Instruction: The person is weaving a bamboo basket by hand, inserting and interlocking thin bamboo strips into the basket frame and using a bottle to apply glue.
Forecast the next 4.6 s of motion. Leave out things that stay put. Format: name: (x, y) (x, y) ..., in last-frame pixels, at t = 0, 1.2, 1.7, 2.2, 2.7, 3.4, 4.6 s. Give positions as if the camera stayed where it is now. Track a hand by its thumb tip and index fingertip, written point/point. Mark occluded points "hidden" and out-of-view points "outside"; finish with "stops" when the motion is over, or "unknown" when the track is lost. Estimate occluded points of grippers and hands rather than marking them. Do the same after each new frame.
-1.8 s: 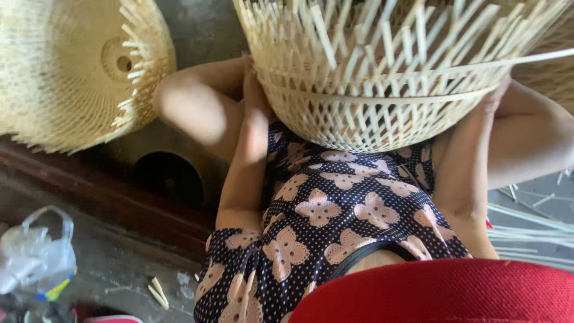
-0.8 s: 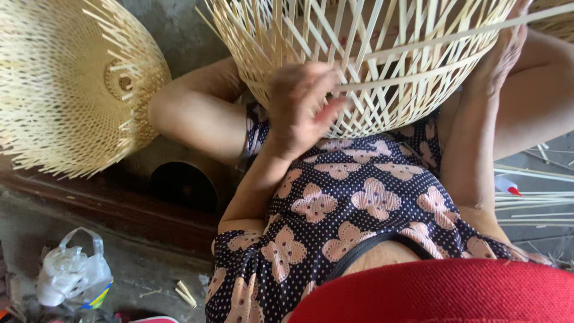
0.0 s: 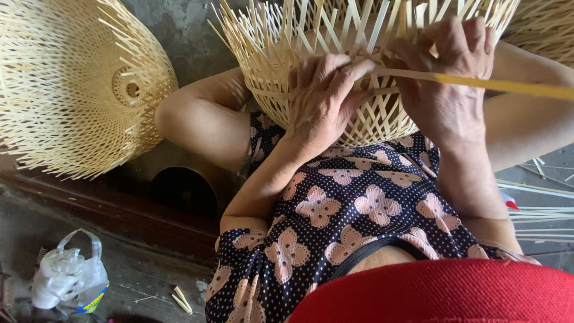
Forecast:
long thin bamboo strip: (475, 83) (477, 37) (490, 82) (485, 60) (484, 36) (483, 38) (503, 57)
right hand: (400, 59)/(401, 47) (410, 116)/(429, 81) (420, 67)/(426, 56) (412, 45)/(415, 37) (421, 56)/(430, 57) (414, 107)/(428, 87) (402, 39)/(413, 38)

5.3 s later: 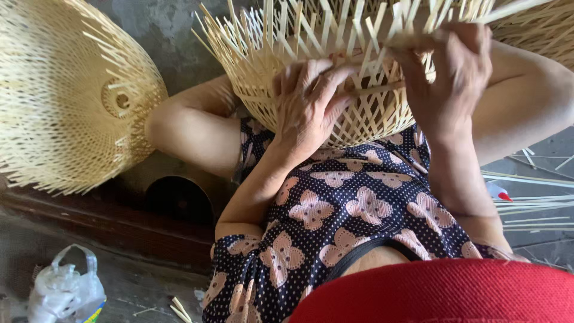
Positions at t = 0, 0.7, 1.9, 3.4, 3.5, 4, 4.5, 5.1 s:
long thin bamboo strip: (462, 25) (453, 27) (487, 26) hidden hidden hidden (445, 44) (494, 40)
left hand: (358, 93)/(350, 63) (354, 87)/(350, 54) (363, 91)/(354, 58) (364, 93)/(354, 57) (365, 93)/(355, 57) (360, 93)/(349, 62) (358, 92)/(352, 63) (360, 98)/(331, 72)
right hand: (393, 52)/(413, 41) (413, 100)/(423, 80) (376, 56)/(381, 32) (395, 65)/(403, 41) (397, 61)/(403, 38) (370, 51)/(383, 33) (421, 56)/(430, 37) (397, 69)/(399, 61)

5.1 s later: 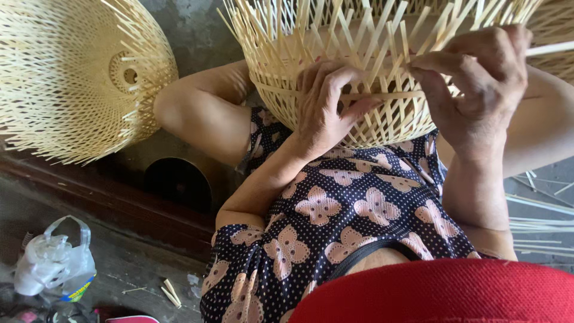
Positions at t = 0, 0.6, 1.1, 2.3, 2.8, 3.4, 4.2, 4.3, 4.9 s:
open-weave bamboo basket: (377, 65) (369, 61) (376, 64) (365, 73) (360, 78) (369, 73) (361, 71) (361, 69) (361, 60)
long thin bamboo strip: (534, 51) (493, 56) (493, 52) (493, 52) (493, 52) (445, 44) (444, 48) (449, 49) (462, 83)
left hand: (380, 101)/(357, 72) (382, 104)/(359, 70) (356, 98)/(330, 68) (252, 69)/(233, 43) (356, 93)/(341, 50) (358, 88)/(342, 44) (353, 88)/(339, 55) (354, 85)/(342, 57) (357, 91)/(342, 64)
right hand: (422, 75)/(426, 67) (380, 54)/(385, 34) (484, 78)/(535, 44) (518, 45)/(486, 36) (501, 55)/(492, 49) (396, 104)/(403, 107) (393, 108)/(400, 98) (407, 100)/(413, 93) (387, 34)/(409, 23)

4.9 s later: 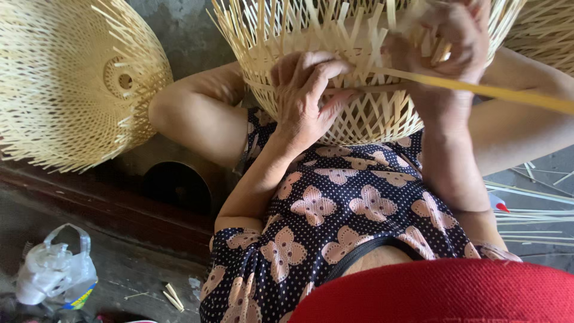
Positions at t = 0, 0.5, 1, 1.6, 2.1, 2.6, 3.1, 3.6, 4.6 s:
open-weave bamboo basket: (366, 63) (362, 69) (365, 64) (363, 70) (364, 79) (364, 80) (367, 64) stops
long thin bamboo strip: (475, 89) (457, 60) (442, 54) (448, 59) (448, 57) (446, 58) (474, 48) (485, 69) (454, 52)
left hand: (362, 94)/(346, 67) (362, 93)/(346, 72) (363, 89)/(349, 66) (362, 89)/(348, 68) (363, 89)/(347, 67) (365, 92)/(350, 65) (361, 84)/(349, 61) (366, 87)/(368, 60) (368, 84)/(368, 61)
right hand: (394, 36)/(417, 24) (425, 78)/(429, 78) (431, 74)/(444, 69) (391, 86)/(407, 58) (408, 118)/(431, 96) (384, 124)/(399, 105) (450, 72)/(455, 65) (408, 51)/(420, 38) (440, 61)/(448, 60)

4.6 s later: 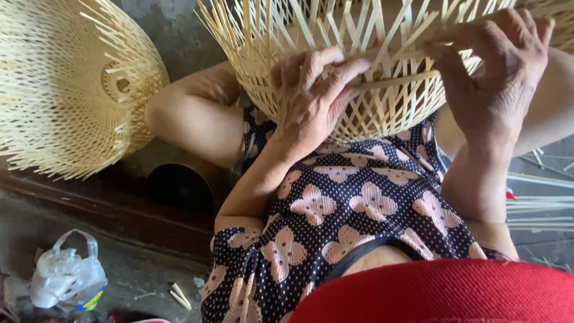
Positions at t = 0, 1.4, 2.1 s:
long thin bamboo strip: (448, 47) (458, 37) (440, 50)
right hand: (437, 55)/(445, 53) (406, 74)/(427, 39) (468, 51)/(481, 47)

